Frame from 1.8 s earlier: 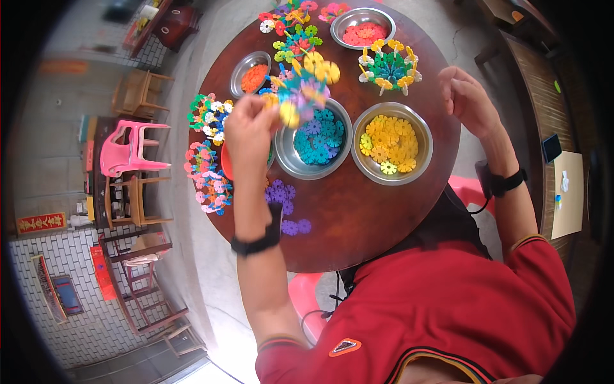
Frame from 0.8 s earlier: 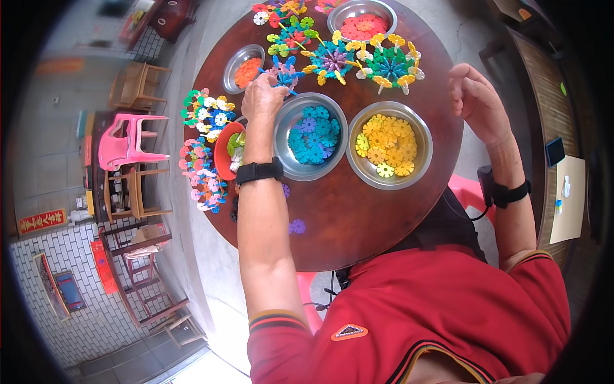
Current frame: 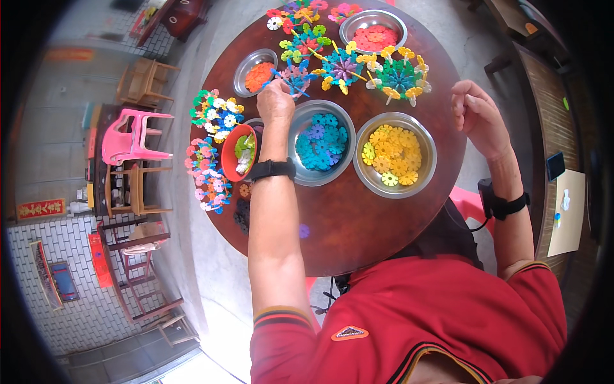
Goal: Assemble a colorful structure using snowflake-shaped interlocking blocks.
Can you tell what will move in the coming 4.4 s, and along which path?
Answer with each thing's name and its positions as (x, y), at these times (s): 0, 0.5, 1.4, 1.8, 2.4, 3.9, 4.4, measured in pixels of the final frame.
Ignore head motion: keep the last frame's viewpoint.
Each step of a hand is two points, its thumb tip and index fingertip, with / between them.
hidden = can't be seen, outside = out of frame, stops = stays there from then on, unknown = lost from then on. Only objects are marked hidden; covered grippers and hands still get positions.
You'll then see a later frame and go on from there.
pink and blue snowflake structure: (294, 79) (282, 107) (324, 202) (325, 202) (326, 214) stops
steel bowl of yellow pieces: (394, 155) (394, 155) (392, 149) (403, 144) (318, 91) (278, 93) (278, 93)
left hand: (287, 90)/(287, 88) (270, 124)/(266, 117) (308, 208)/(308, 204) (313, 211)/(312, 205) (316, 209)/(315, 202) (293, 209)/(289, 205) (293, 208)/(290, 202)
right hand: (469, 93)/(453, 87) (466, 87)/(450, 82) (419, 120)/(418, 111) (432, 122)/(424, 112) (359, 66)/(345, 43) (277, 134)/(259, 127) (270, 134)/(262, 120)

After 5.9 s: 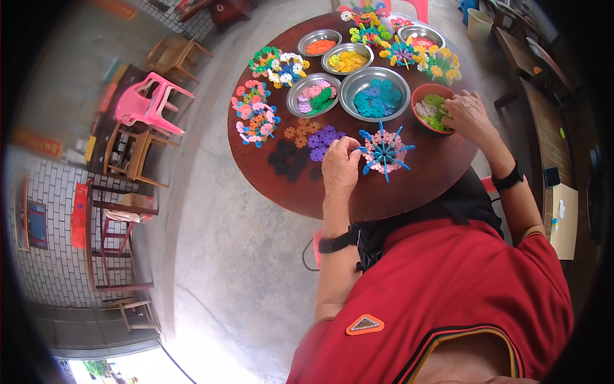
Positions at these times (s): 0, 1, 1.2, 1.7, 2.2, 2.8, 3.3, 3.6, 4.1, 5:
yellow-green snowflake piece: hidden (434, 121) (412, 145) (414, 143) (413, 142) (413, 144) (413, 146) stops
left hand: (358, 149)/(355, 144) (351, 147)/(346, 142) (349, 147)/(343, 143) (357, 141)/(350, 143) (373, 152)/(365, 144) (368, 151)/(364, 143) (368, 150)/(365, 143) (368, 149)/(364, 142) (368, 149)/(363, 143) (367, 154)/(368, 145)
right hand: (450, 116)/(453, 109) (442, 121)/(440, 114) (420, 142)/(420, 136) (422, 142)/(422, 137) (421, 142)/(421, 137) (421, 143)/(421, 138) (420, 144)/(420, 141) (420, 144)/(420, 140) (419, 145)/(420, 142) (415, 146)/(416, 142)

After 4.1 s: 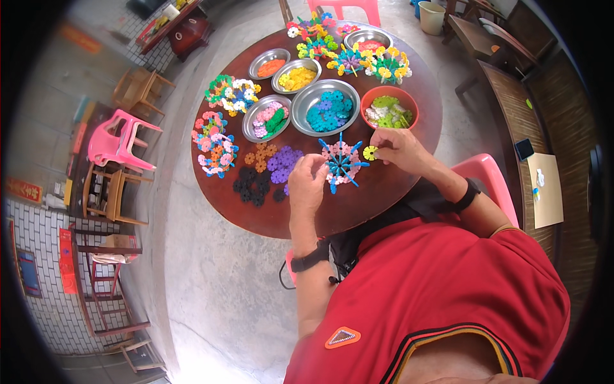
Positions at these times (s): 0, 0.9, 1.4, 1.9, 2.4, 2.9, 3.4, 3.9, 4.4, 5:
pink and blue snowflake structure: (341, 163) (339, 162) (342, 162) (328, 152) (335, 163) (337, 164) (341, 162) (337, 160) (339, 162) (345, 163)
yellow-green snowflake piece: (370, 153) (366, 154) (365, 164) (350, 148) (339, 138) (332, 142) (331, 144) (335, 144) stops
left hand: (326, 164)/(321, 158) (326, 168)/(326, 160) (323, 168)/(325, 157) (333, 156)/(317, 149) (323, 152)/(315, 150) (310, 155)/(309, 155) (314, 155)/(309, 155) (325, 156)/(320, 156) (330, 157)/(323, 156) (320, 154)/(319, 155)
right hand: (377, 150)/(377, 147) (372, 152)/(372, 149) (370, 160)/(369, 156) (355, 144)/(358, 142) (345, 136)/(348, 135) (338, 140)/(329, 134) (335, 142)/(331, 137) (339, 140)/(335, 135) (342, 142)/(344, 144) (338, 136)/(347, 148)

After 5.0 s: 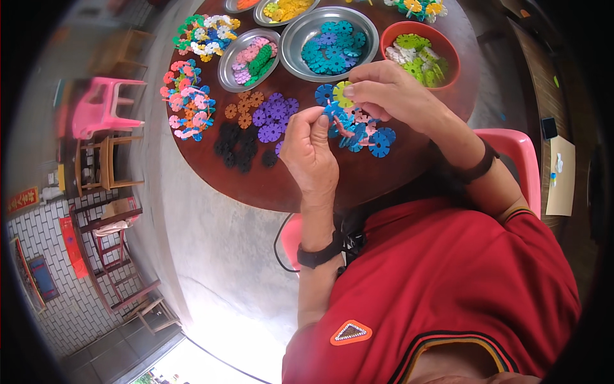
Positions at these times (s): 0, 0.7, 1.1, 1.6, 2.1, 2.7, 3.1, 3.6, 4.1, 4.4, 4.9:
pink and blue snowflake structure: (356, 122) (348, 119) (366, 123) (356, 129) (352, 136) (353, 136) (356, 122) (360, 119) (365, 120) (371, 118) (379, 119)
yellow-green snowflake piece: (344, 94) (356, 82) (346, 83) (349, 85) (369, 72) (365, 79) (357, 98) (351, 102) (361, 101) (365, 101) (377, 110)
left hand: (321, 109)/(320, 109) (306, 109)/(306, 109) (339, 110)/(336, 109) (312, 126)/(311, 121) (312, 132)/(309, 126) (315, 135)/(313, 126) (322, 121)/(317, 120) (326, 118)/(321, 116) (341, 117)/(333, 115) (353, 120)/(345, 116) (365, 125)/(364, 119)
right hand: (348, 85)/(360, 102) (359, 75)/(375, 90) (354, 78)/(357, 90) (356, 82)/(362, 96) (381, 68)/(386, 86) (375, 74)/(380, 91) (365, 90)/(377, 102) (356, 93)/(368, 102) (364, 91)/(380, 101) (370, 93)/(385, 105) (381, 105)/(390, 114)

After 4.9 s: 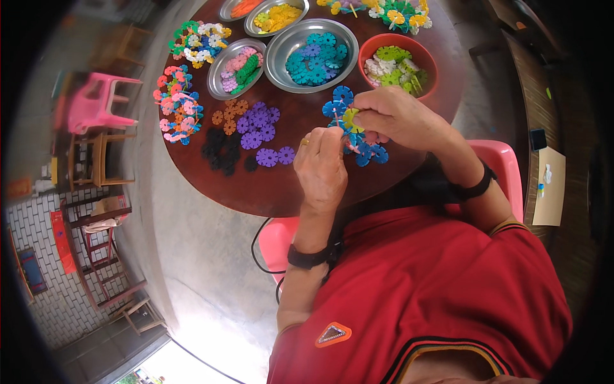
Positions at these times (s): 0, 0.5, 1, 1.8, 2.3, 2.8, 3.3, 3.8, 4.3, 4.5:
pink and blue snowflake structure: (356, 129) (356, 128) (341, 135) (336, 131) (340, 128) (339, 127) (341, 127) (348, 127) (351, 128) (355, 130)
yellow-green snowflake piece: (353, 120) (351, 121) (345, 144) (347, 140) (352, 134) (351, 130) (355, 133) (360, 145) (361, 149) (369, 153)
lime green snowflake piece: hidden hidden hidden (393, 84) (354, 105) (333, 114) (335, 115) (342, 120) (352, 128) (361, 130)
left hand: (342, 134)/(340, 128) (342, 131)/(340, 128) (327, 127)/(314, 124) (323, 127)/(311, 128) (327, 128)/(317, 126) (322, 124)/(313, 122) (325, 125)/(318, 124) (333, 129)/(329, 122) (332, 129)/(327, 126) (341, 133)/(337, 128)
right hand: (356, 115)/(365, 124) (357, 116)/(368, 123) (355, 141)/(353, 134) (408, 78)/(405, 74) (366, 101)/(356, 90) (343, 102)/(339, 97) (345, 105)/(341, 99) (351, 112)/(348, 104) (349, 118)/(363, 116) (357, 119)/(370, 120)

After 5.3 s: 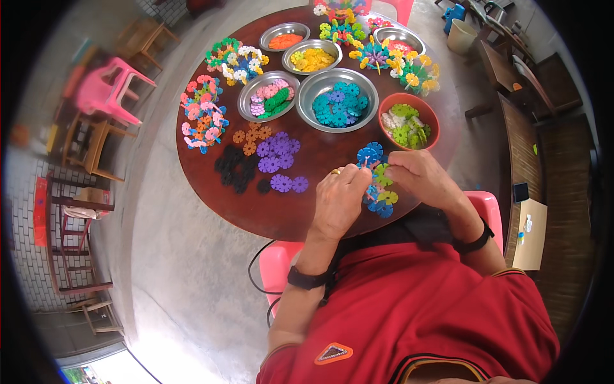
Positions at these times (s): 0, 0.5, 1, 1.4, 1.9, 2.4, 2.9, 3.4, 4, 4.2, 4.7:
pink and blue snowflake structure: (376, 180) (378, 174) (377, 172) (380, 177) (381, 177) (365, 180) (358, 169) (354, 169) stops
yellow-green snowflake piece: (388, 197) (387, 192) (391, 189) (392, 197) (394, 197) (382, 202) (384, 184) (378, 181) stops
lime green snowflake piece: (382, 175) (382, 172) (383, 170) (386, 174) (384, 174) (367, 188) (369, 177) (360, 174) (349, 170) stops
left hand: (363, 180)/(365, 176) (367, 179)/(364, 171) (367, 177)/(360, 175) (365, 181)/(364, 179) (369, 183)/(364, 176) (349, 166)/(341, 162) (346, 161)/(337, 160) unknown
right hand: (388, 169)/(396, 172) (386, 167)/(393, 168) (388, 165)/(397, 168) (389, 167)/(400, 172) (387, 169)/(397, 173) (389, 161)/(394, 161) (425, 127)/(431, 126) (429, 122)/(433, 121) (416, 122)/(421, 121) (416, 121)/(420, 120) (414, 122)/(414, 117)

